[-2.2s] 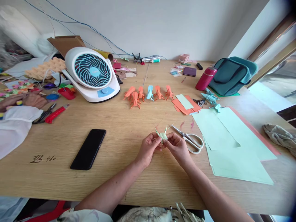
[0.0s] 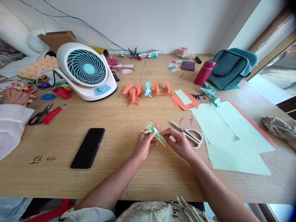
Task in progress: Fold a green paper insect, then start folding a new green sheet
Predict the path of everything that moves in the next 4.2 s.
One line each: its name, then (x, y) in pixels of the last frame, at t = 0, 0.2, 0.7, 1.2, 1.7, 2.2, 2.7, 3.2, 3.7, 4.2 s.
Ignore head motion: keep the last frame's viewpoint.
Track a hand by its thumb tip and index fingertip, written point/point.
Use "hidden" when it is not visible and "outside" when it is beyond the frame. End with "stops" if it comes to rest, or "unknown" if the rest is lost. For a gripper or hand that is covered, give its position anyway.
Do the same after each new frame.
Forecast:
light green origami insect: (154, 132) (155, 133) (157, 135) (155, 134) (154, 133) (155, 133) (155, 132) (154, 131) (157, 134) (160, 137)
left hand: (158, 132)/(159, 130) (159, 133)/(160, 132) (162, 138)/(162, 134) (161, 137)/(160, 135) (161, 134)/(158, 134) (163, 135)/(160, 136) (162, 136)/(160, 133) (161, 133)/(157, 128) (163, 138)/(157, 130) (166, 142)/(160, 133)
right hand: (164, 137)/(159, 137) (163, 138)/(160, 137) (162, 135)/(165, 137) (164, 134)/(164, 131) (159, 140)/(160, 139) (157, 139)/(160, 137) (160, 138)/(162, 135) (161, 138)/(161, 136) (164, 136)/(162, 137) (165, 138)/(160, 140)

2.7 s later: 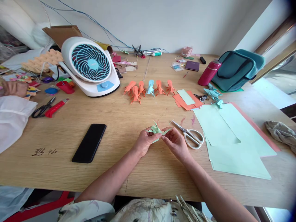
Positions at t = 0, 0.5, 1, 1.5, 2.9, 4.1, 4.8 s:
light green origami insect: (156, 131) (155, 129) (159, 132) (161, 136) (160, 132) (156, 130) (156, 130)
left hand: (164, 134)/(162, 132) (162, 132)/(158, 126) (165, 136)/(159, 129) (167, 141)/(162, 131) (166, 136)/(163, 134) (163, 136)/(161, 135) (163, 136)/(161, 135)

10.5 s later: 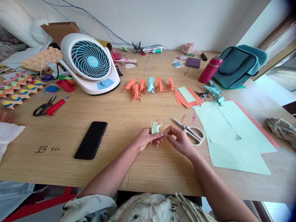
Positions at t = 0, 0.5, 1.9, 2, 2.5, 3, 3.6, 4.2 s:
light green origami insect: (155, 128) (155, 129) (160, 131) (160, 130) (156, 135) (156, 133) (156, 134) (157, 135)
left hand: (165, 134)/(162, 137) (165, 132)/(163, 136) (159, 131)/(166, 127) (159, 131)/(166, 129) (162, 133)/(165, 134) (163, 132)/(162, 133) (165, 135)/(165, 134) (164, 137)/(165, 137)
right hand: (165, 135)/(165, 137) (165, 135)/(165, 137) (170, 129)/(171, 132) (168, 130)/(170, 132) (167, 132)/(167, 134) (170, 134)/(166, 135) (171, 134)/(166, 135) (167, 135)/(166, 134)

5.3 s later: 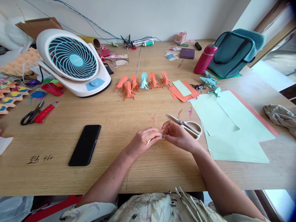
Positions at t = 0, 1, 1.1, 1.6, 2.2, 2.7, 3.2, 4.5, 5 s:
light green origami insect: (151, 140) (156, 139) (156, 139) (158, 138) (157, 139) (157, 138) (154, 137) stops

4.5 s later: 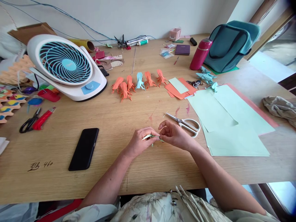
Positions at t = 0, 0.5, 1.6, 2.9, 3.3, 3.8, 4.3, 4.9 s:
light green origami insect: (152, 136) (151, 136) (150, 134) (147, 133) stops
left hand: (160, 139)/(160, 138) (160, 138)/(159, 138) (159, 137)/(158, 136) (158, 131)/(157, 131) stops
right hand: (159, 138)/(160, 130) (160, 138)/(160, 129) (160, 136)/(162, 131) (162, 132)/(158, 133) stops

